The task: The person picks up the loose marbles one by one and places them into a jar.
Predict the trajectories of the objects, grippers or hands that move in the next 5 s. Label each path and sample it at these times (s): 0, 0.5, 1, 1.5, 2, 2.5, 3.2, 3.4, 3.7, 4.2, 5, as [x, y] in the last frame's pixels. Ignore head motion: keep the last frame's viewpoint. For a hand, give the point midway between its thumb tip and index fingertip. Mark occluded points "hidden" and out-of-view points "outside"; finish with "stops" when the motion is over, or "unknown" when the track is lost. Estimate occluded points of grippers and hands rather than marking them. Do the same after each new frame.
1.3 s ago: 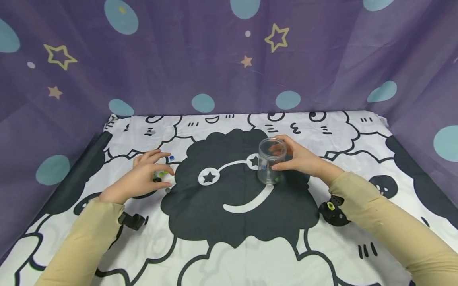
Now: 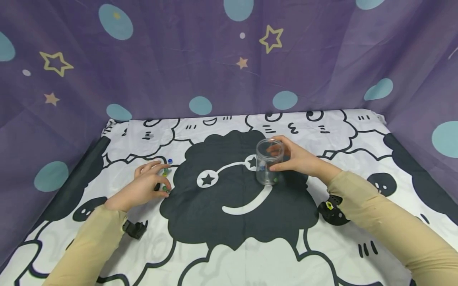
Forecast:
dark glass marble: hidden [169, 191] [170, 189] [170, 188] [169, 186] [173, 182] [187, 176] [192, 174] [201, 171] [220, 165] [248, 153]
left hand: [164, 195] [165, 194] [166, 193] [165, 191] [165, 189] [168, 186] [182, 180] [188, 178] [197, 175] [215, 169] [243, 156]

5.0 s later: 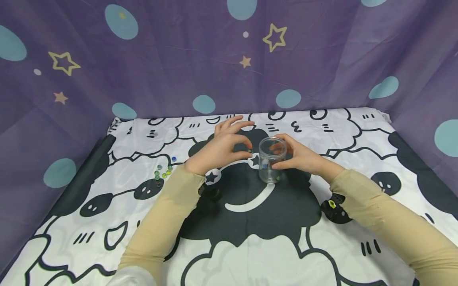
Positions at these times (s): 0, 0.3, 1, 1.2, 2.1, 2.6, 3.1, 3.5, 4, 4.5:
dark glass marble: [250, 151] [256, 148] [269, 145] [271, 145] hidden hidden hidden hidden hidden hidden
left hand: [246, 154] [253, 151] [264, 148] [265, 148] [260, 148] [254, 149] [246, 154] [239, 159] [233, 163] [222, 171]

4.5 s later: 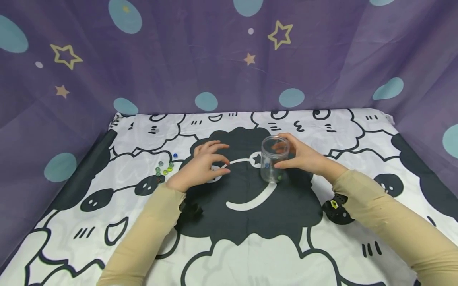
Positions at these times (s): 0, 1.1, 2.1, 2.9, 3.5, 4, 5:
left hand: [224, 169] [189, 166] [165, 175] [166, 183] [166, 185] stops

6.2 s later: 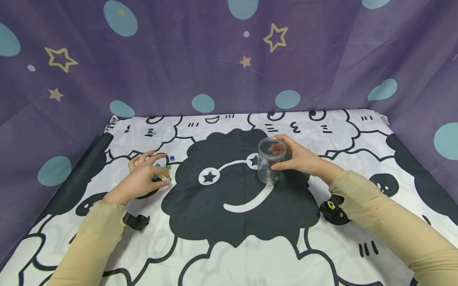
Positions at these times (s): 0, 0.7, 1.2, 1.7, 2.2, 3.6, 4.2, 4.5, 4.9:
green glass marble: [169, 180] [177, 176] [186, 173] [197, 167] [205, 164] [234, 155] [249, 147] [254, 146] [260, 144]
left hand: [163, 183] [171, 179] [181, 176] [192, 171] [200, 167] [229, 158] [244, 150] [248, 149] [255, 147]

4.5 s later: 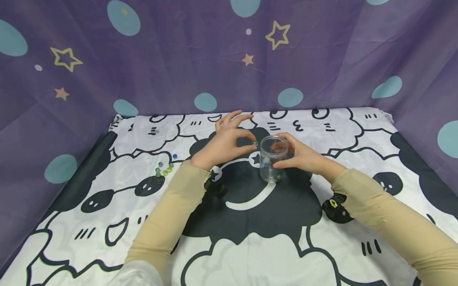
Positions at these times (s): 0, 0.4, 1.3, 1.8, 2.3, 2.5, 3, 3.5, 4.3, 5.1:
green glass marble: [255, 144] [262, 143] [268, 142] hidden hidden hidden hidden hidden hidden hidden
left hand: [250, 147] [257, 145] [262, 145] [260, 145] [256, 145] [254, 147] [252, 149] [243, 155] [219, 163] [184, 163]

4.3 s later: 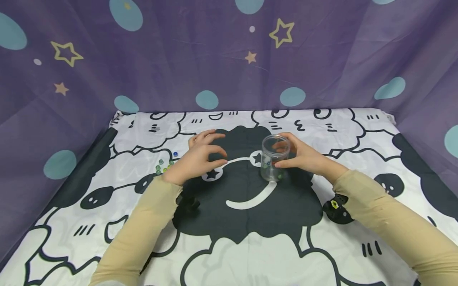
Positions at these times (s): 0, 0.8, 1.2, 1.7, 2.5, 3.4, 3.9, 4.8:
left hand: [221, 161] [185, 161] [173, 165] [159, 173] [155, 180] stops

